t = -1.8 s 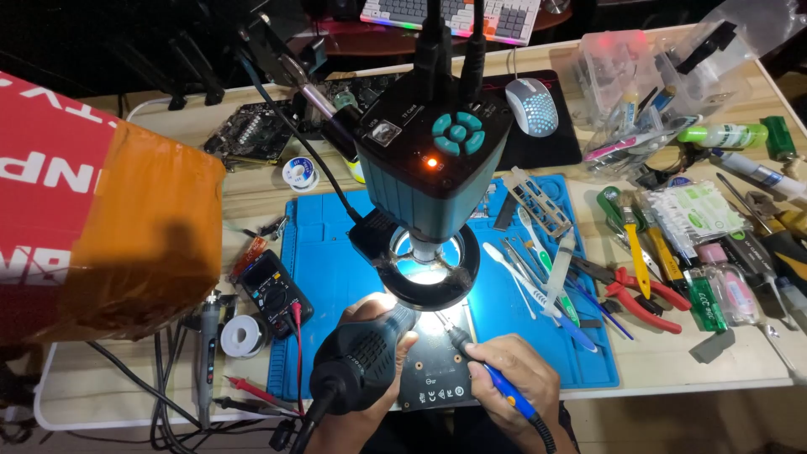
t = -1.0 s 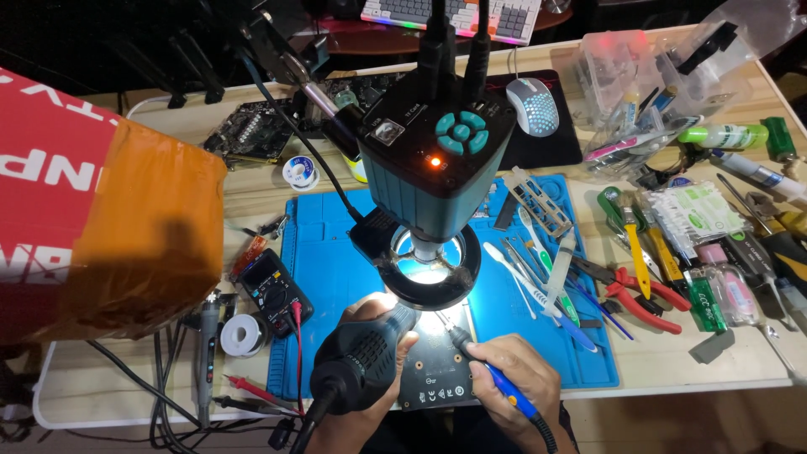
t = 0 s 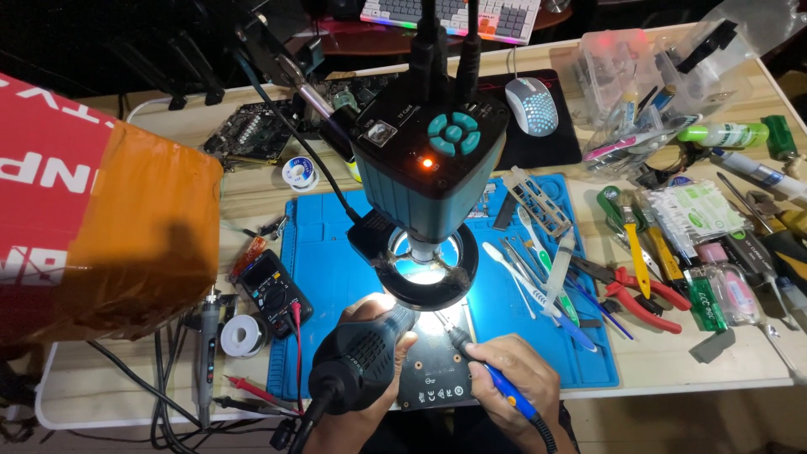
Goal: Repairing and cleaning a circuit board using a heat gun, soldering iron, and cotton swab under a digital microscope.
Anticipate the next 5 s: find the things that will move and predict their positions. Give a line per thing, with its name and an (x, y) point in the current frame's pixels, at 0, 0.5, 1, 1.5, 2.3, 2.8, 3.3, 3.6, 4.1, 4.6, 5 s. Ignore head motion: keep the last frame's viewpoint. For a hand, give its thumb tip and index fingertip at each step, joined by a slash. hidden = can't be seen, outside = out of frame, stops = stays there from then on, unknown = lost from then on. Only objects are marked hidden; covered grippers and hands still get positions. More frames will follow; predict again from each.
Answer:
black heat gun: (357, 359) (357, 359) (357, 358) (356, 358) (355, 357) (348, 360) (349, 358) (350, 358) (348, 359) (346, 361) outside
left hand: (411, 344)/(377, 306) (414, 336)/(386, 306) (413, 335)/(384, 307) (412, 336)/(382, 304) (412, 339)/(381, 301) (405, 336)/(385, 309) (409, 335)/(387, 307) (408, 335)/(386, 303) (410, 338)/(383, 304) (408, 339)/(382, 304) outside/(278, 419)

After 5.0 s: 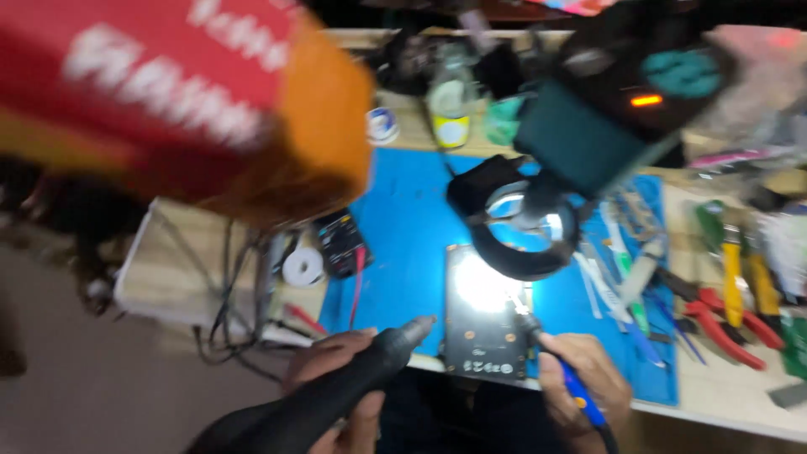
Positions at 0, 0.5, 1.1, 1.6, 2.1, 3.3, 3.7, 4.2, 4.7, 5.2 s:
black heat gun: (330, 393) outside (122, 183) (153, 176) (204, 216) stops
blue-handled soldering iron: (566, 372) (557, 375) (462, 393) (307, 273) (255, 191) hidden hidden hidden hidden hidden
clear glass bottle with yellow label: (450, 103) (450, 103) (450, 103) (450, 103) (450, 103) (450, 103) (450, 103) (451, 101) (437, 115) (396, 189)
cotton swab: (590, 293) (590, 293) (590, 293) (590, 293) (590, 293) (590, 293) (590, 293) (590, 302) (598, 350) (546, 381)
left hand: (368, 396)/(351, 351) (24, 309)/outside (121, 193)/(139, 174) (151, 200)/(197, 195) (171, 205)/(156, 203) (157, 336)/(145, 299) (438, 198)/(420, 160) (473, 133)/(432, 91) (457, 122)/(412, 80) (426, 210)/(370, 164)
right hand: (545, 351)/(542, 340) (545, 354)/(543, 341) (458, 399)/(453, 376) (306, 272)/(288, 251) (244, 192)/(232, 169) (495, 327)/(491, 319) (580, 308)/(601, 298) (613, 328)/(612, 334) (621, 376)/(615, 362) (578, 397)/(571, 387)

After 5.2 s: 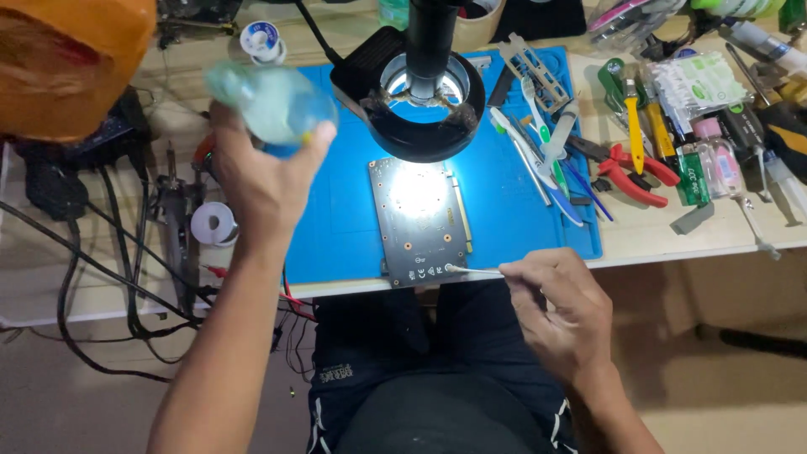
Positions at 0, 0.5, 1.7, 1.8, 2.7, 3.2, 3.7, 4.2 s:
clear glass bottle with yellow label: (275, 103) (352, 206) (365, 214) (365, 215) (352, 209) (326, 212) stops
cotton swab: (479, 270) (450, 249) (403, 222) (403, 222) (445, 218) (439, 179) (437, 185) hidden
left hand: (325, 128)/(241, 82) (339, 221)/(323, 162) (333, 221)/(350, 184) (333, 220)/(351, 185) (344, 224)/(321, 170) (367, 233)/(302, 180) (369, 237)/(303, 184) (366, 232)/(305, 189)
right hand: (512, 276)/(503, 269) (515, 242)/(507, 253) (449, 245)/(472, 241) (448, 245)/(470, 241) (495, 223)/(534, 209) (464, 179)/(448, 174) (450, 184)/(445, 179) (464, 174)/(475, 189)

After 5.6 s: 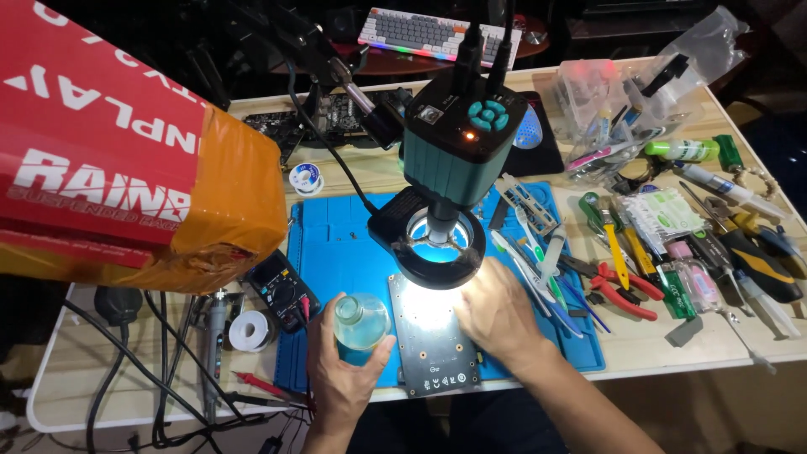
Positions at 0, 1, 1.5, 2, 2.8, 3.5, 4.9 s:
left hand: (390, 338)/(339, 298) (385, 329)/(325, 293) (385, 342)/(325, 305) (401, 390)/(362, 379) (457, 399)/(437, 356) (449, 393)/(437, 357) (444, 390)/(437, 360)
right hand: (465, 296)/(471, 295) (480, 279)/(489, 294) (471, 280)/(474, 285) (467, 284)/(473, 292) (473, 292)/(482, 296) (481, 277)/(486, 286) (481, 273)/(473, 278)

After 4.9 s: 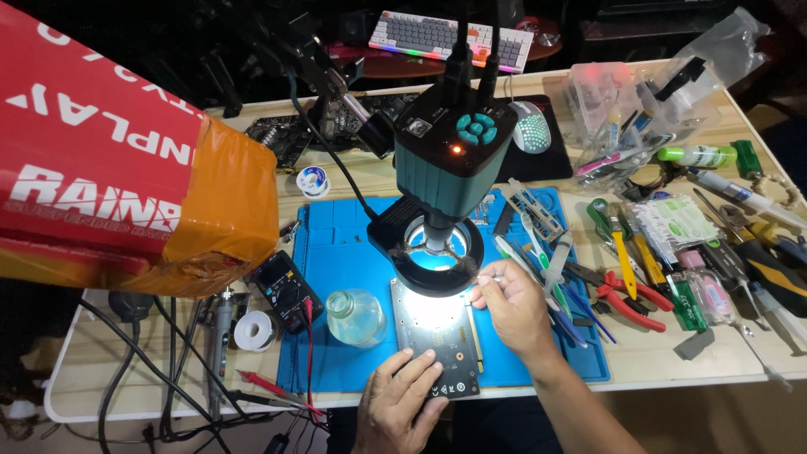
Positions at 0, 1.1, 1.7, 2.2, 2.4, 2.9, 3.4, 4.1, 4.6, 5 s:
cotton swab: (484, 284) (469, 291) (469, 297) hidden hidden hidden hidden hidden hidden hidden
right hand: (485, 277)/(476, 282) (476, 295)/(481, 307) (472, 298)/(480, 309) (473, 307)/(480, 312) (469, 309)/(479, 316) (471, 306)/(476, 305) (473, 299)/(481, 315) (468, 303)/(479, 318) (467, 306)/(479, 317) (474, 305)/(478, 306)

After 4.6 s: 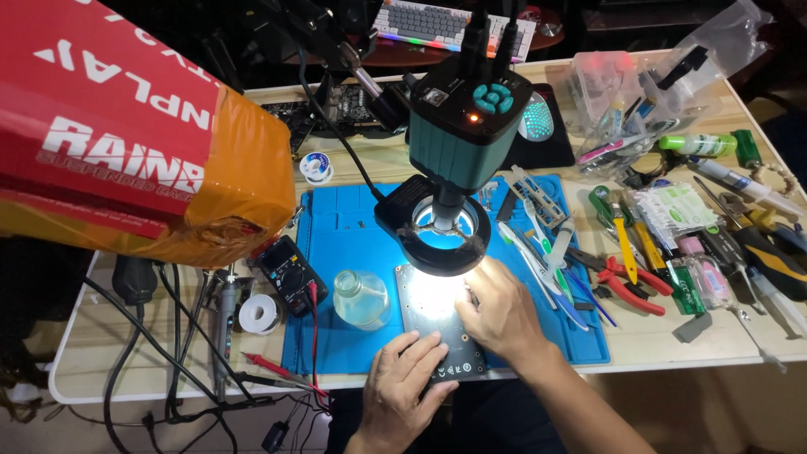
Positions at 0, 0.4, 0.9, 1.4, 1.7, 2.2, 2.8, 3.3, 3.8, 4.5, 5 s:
right hand: (470, 289)/(481, 299) (476, 288)/(481, 289) (475, 285)/(481, 292) (468, 283)/(478, 293) (473, 286)/(475, 288) (475, 286)/(476, 291) (465, 292)/(477, 301) (463, 283)/(476, 294) (464, 283)/(477, 296) (475, 291)/(483, 298) (492, 275)/(482, 272)

